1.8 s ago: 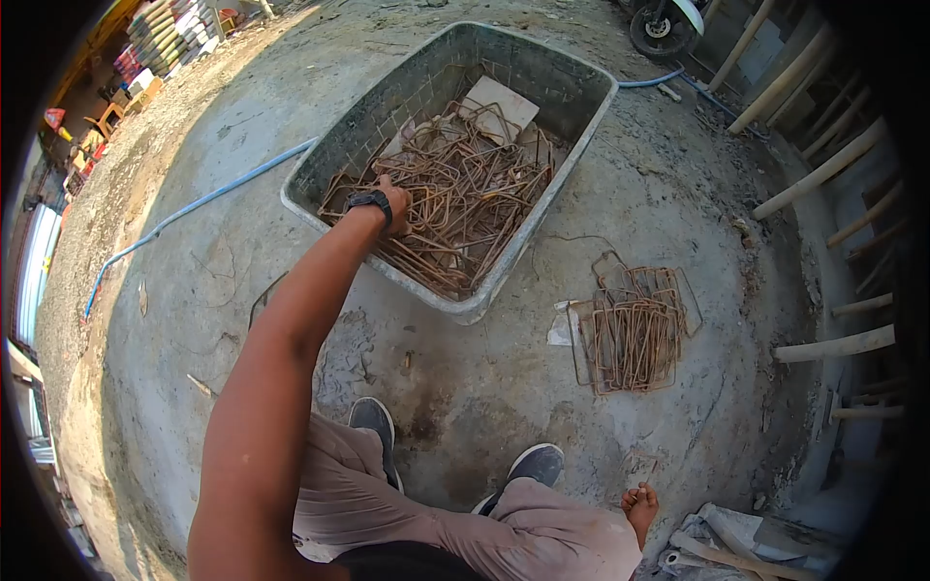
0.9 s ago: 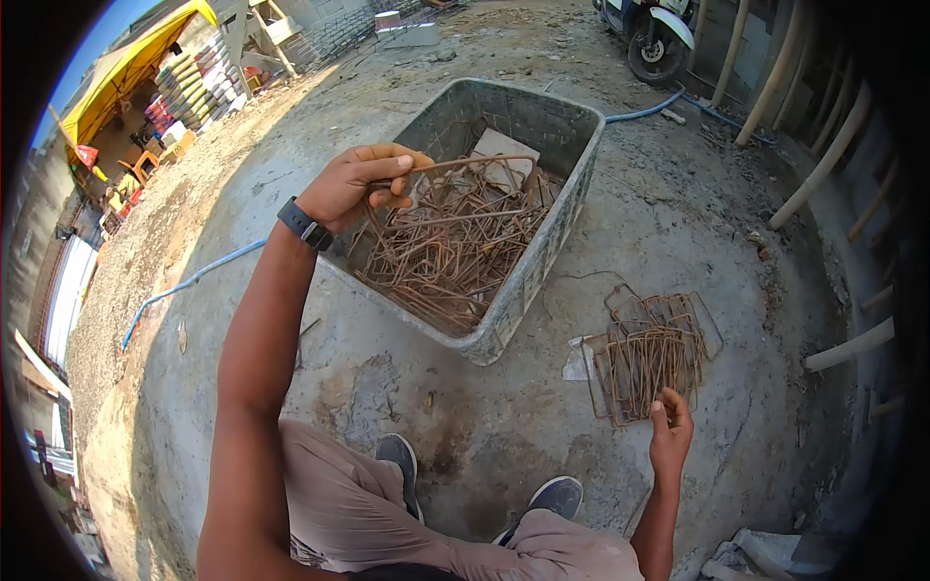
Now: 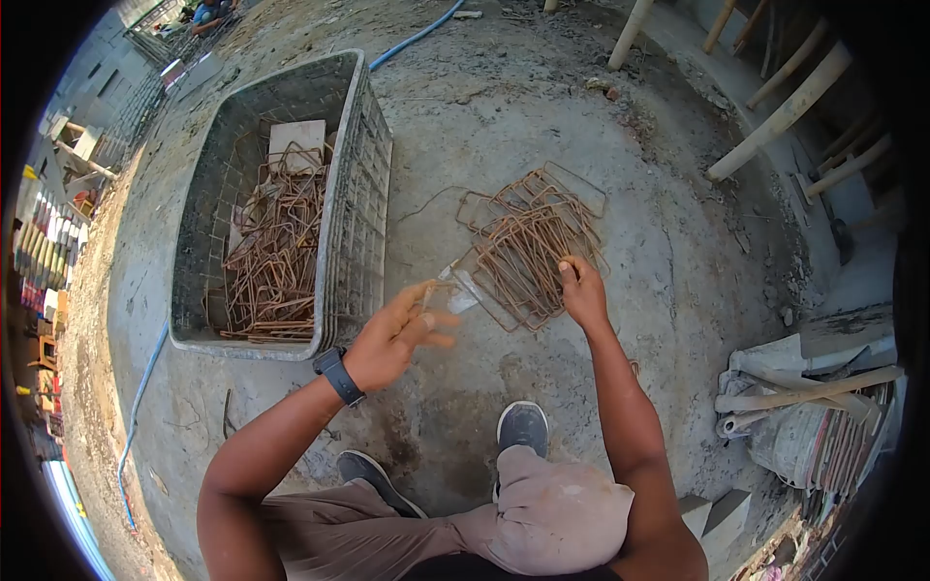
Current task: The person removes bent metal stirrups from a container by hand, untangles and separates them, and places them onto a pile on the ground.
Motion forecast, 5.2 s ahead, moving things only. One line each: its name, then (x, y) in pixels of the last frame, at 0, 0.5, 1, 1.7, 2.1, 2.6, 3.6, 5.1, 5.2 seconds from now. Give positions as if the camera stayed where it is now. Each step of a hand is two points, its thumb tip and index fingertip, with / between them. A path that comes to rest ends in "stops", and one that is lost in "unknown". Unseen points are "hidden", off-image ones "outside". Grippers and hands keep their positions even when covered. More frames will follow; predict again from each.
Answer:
small bent stirrup: (433, 298) (599, 412) hidden hidden hidden hidden (610, 410) stops
bunch of rusty stirrups: hidden hidden hidden (248, 252) (144, 228) (322, 201) (482, 338) (484, 299) (485, 303)
left hand: (432, 319)/(437, 285) (593, 385)/(589, 363) (261, 280)/(249, 273) (231, 251)/(225, 256) (71, 200)/(80, 220) (173, 118)/(208, 144) (473, 310)/(474, 319) (476, 340)/(462, 311) (458, 332)/(441, 311)
right hand: (561, 265)/(565, 257) (595, 297)/(604, 282) (529, 324)/(538, 305) (495, 378)/(501, 356) (486, 358)/(489, 332) (463, 293)/(480, 226) (489, 335)/(488, 331) (505, 327)/(509, 322) (506, 331)/(512, 326)

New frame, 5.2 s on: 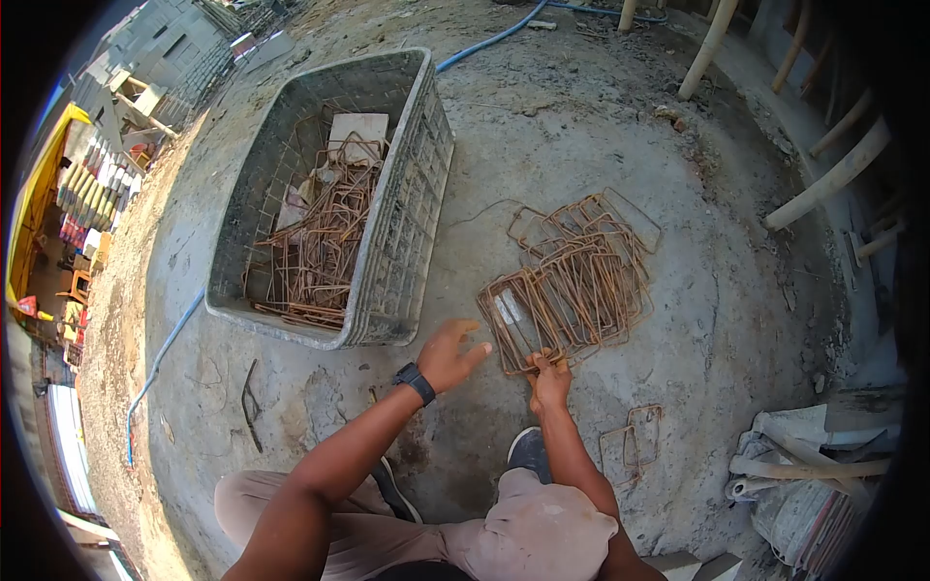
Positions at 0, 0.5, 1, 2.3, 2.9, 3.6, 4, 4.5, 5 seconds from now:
thin rusty stirrup: hidden hidden (325, 227) (499, 354) (494, 364) stops
bent rusty stirrup: hidden hidden hidden hidden (291, 243) (329, 269) (488, 339) (500, 333) hidden
left hand: (488, 349)/(475, 325) (360, 209)/(360, 187) (313, 224)/(305, 234) (480, 281)/(487, 310) (280, 240)/(275, 231) (267, 236)/(265, 253) (291, 229)/(280, 231) (317, 253)/(317, 247) (200, 175)/(230, 153)
right hand: (538, 354)/(545, 350) (556, 369)/(563, 378) (526, 380)/(534, 376) (534, 351)/(524, 346) (528, 353)/(537, 333) (415, 319)/(433, 260) (503, 350)/(501, 338) (525, 359)/(540, 344) (488, 337)/(502, 311)

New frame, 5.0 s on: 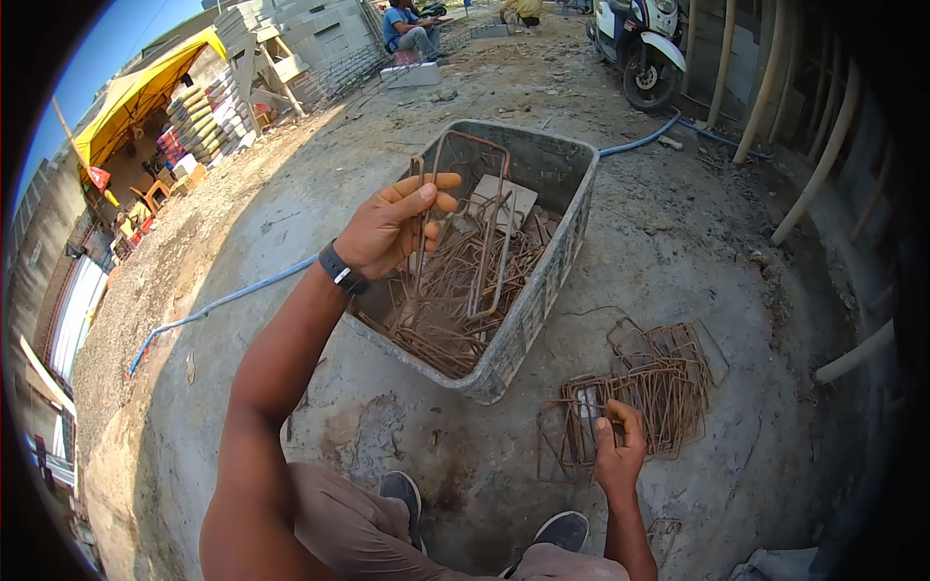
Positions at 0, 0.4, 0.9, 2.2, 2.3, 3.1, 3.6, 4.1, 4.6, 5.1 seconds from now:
grey-brown square stirrup: (472, 218) (611, 333) (610, 402) (625, 418) (622, 421) (602, 439) (607, 452) (637, 466) (627, 442) (630, 433)
thin rusty rectangular stirrup: (424, 240) (580, 362) (582, 412) (571, 426) (569, 423) (524, 437) (530, 454) (548, 456) (565, 458) (590, 460)
rusty open stirrup: hidden hidden hidden hidden hidden hidden hidden (617, 452) (610, 431) (598, 426)
left hand: (427, 185)/(453, 180) (584, 329)/(605, 325) (591, 400)/(595, 397) (565, 401)/(576, 406) (564, 400)/(573, 403) (517, 402)/(523, 410) (537, 418)/(544, 429) (559, 420)/(550, 425) (599, 440)/(595, 446) (590, 408)/(580, 430)
right hand: (600, 421)/(612, 404) (590, 401)/(595, 370) (622, 429)/(610, 429) (628, 452)/(620, 448) (626, 453)/(618, 449) (615, 466)/(605, 452) (634, 477)/(619, 466) (677, 490)/(657, 482) (659, 472)/(642, 459) (670, 451)/(657, 439)

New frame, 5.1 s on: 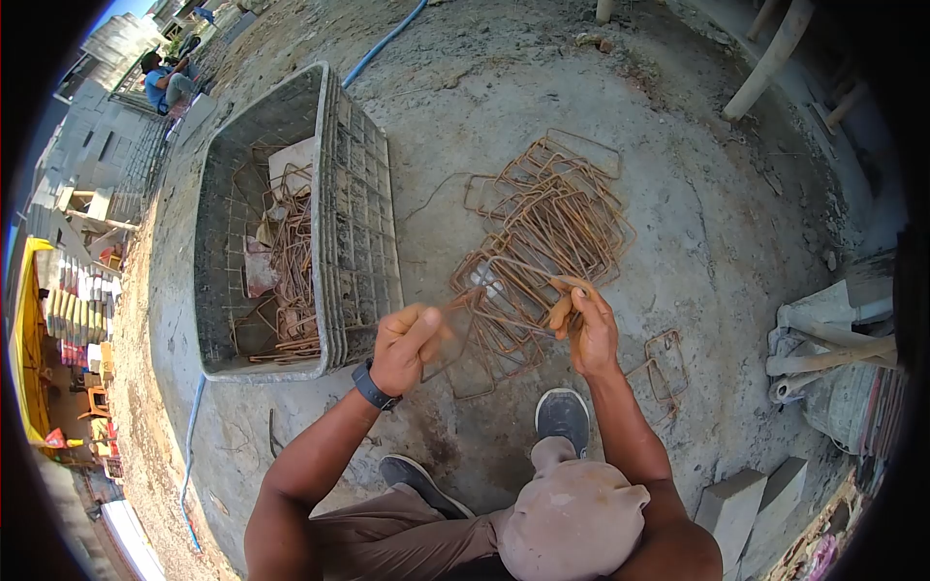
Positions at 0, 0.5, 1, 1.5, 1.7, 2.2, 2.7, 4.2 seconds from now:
grey-brown square stirrup: (520, 295) (489, 307) (494, 306) (497, 302) (500, 306) (516, 310) (528, 318) (643, 362)
rusty open stirrup: (465, 317) (473, 303) (484, 299) (467, 278) (492, 271) (506, 308) (486, 313) (492, 327)
left hand: (428, 310)/(444, 336) (415, 287)/(436, 306) (480, 345)/(436, 295) (505, 326)/(486, 295) (499, 305)/(472, 273) (530, 339)/(532, 311) (519, 336)/(519, 331) (471, 330)/(471, 332)
right hand: (581, 287)/(558, 281) (542, 275)/(507, 278) (554, 279)/(522, 283) (562, 278)/(529, 279) (567, 277)/(531, 281) (581, 274)/(542, 277) (583, 278)/(552, 284) (673, 331)/(657, 340)

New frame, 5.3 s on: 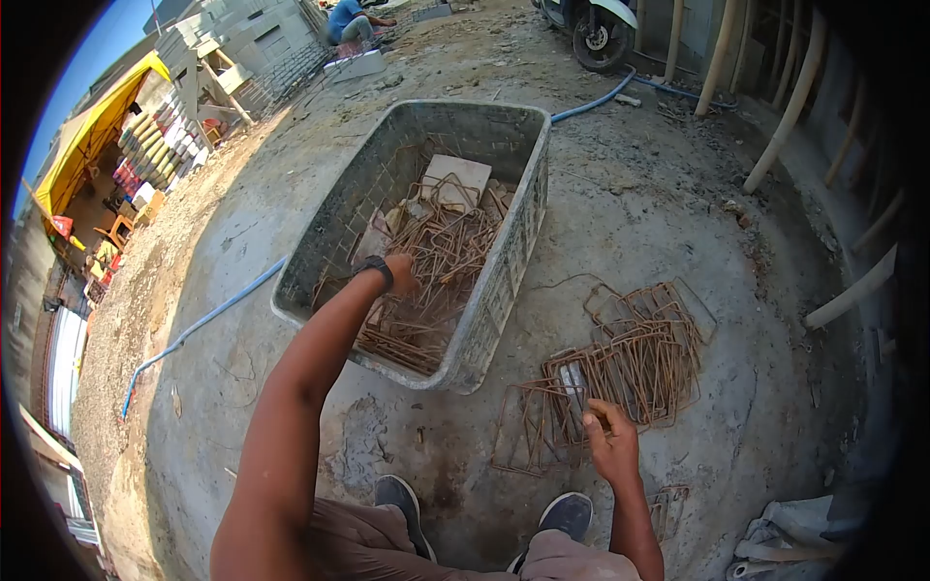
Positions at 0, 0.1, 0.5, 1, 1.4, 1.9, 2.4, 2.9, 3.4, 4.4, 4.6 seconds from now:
rusty rectangular stirrup: hidden hidden hidden (401, 224) (317, 211) (466, 236) (594, 372) (595, 423) hidden hidden hidden
small rusty square stirrups: hidden hidden hidden (403, 183) (327, 116) (487, 137) (522, 222) (600, 343) (584, 406) (639, 530) (639, 530)
left hand: (419, 282)/(406, 267) (432, 294)/(414, 274) (430, 288)/(411, 291) (385, 178)/(375, 192) (287, 105)/(288, 130) (395, 140)/(414, 164) (499, 232)/(506, 244) (595, 358)/(595, 365) (572, 394)/(577, 404) (398, 346)/(387, 327) (404, 337)/(392, 322)
right hand: (590, 417)/(593, 403) (583, 432)/(586, 418) (610, 449)/(613, 438) (618, 449)/(621, 440) (608, 424)/(612, 408) (509, 319)/(529, 259) (597, 416)/(589, 408) (643, 407)/(626, 376) (648, 413)/(642, 400) (660, 485)/(682, 470) (645, 465)/(665, 445)

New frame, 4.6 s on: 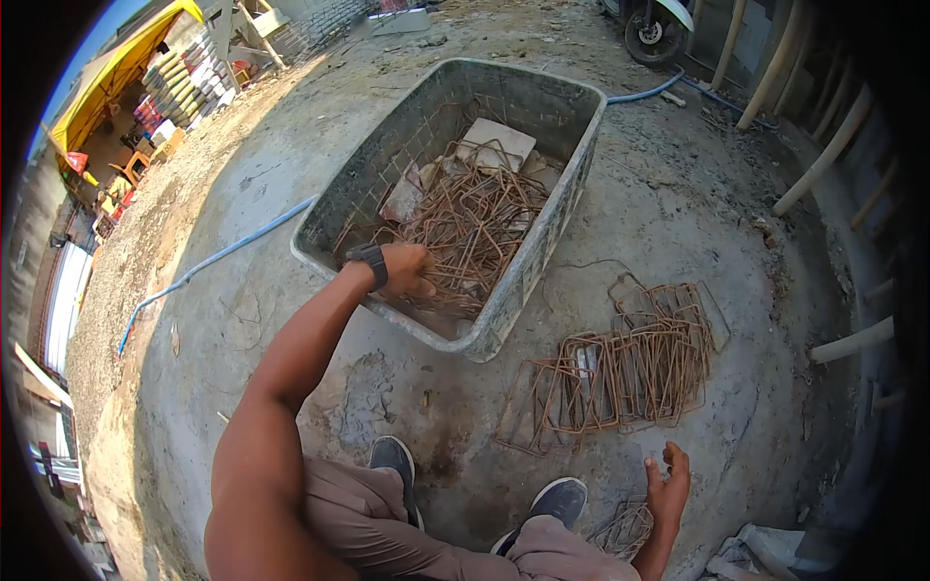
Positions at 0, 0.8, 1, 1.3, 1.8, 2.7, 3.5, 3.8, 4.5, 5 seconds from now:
tangled bundle of rusty stirrups: (443, 283) (478, 161) (658, 216) (335, 253) (254, 249) (243, 229) (408, 268) (433, 262) stops
hooked rusty stirrup pieces: hidden hidden hidden (566, 183) (505, 225) (495, 270) (739, 311) (709, 350) (650, 298) (593, 316)
left hand: (431, 296)/(419, 278) (427, 83)/(392, 111) (456, 89)/(402, 115) (418, 148)/(379, 162) (351, 151)/(335, 170) (292, 121)/(307, 158) (457, 238)/(424, 240) (498, 279)/(480, 272) (599, 370)/(600, 372) (568, 329)/(561, 327)
right hand: (650, 461)/(671, 445) (653, 357)/(671, 318) (649, 219)/(661, 156) (589, 164)/(575, 167) (519, 201)/(505, 206) (533, 257)/(516, 283) (830, 322)/(790, 329) (787, 334)/(749, 347) (717, 288)/(679, 301) (627, 327)/(607, 345)

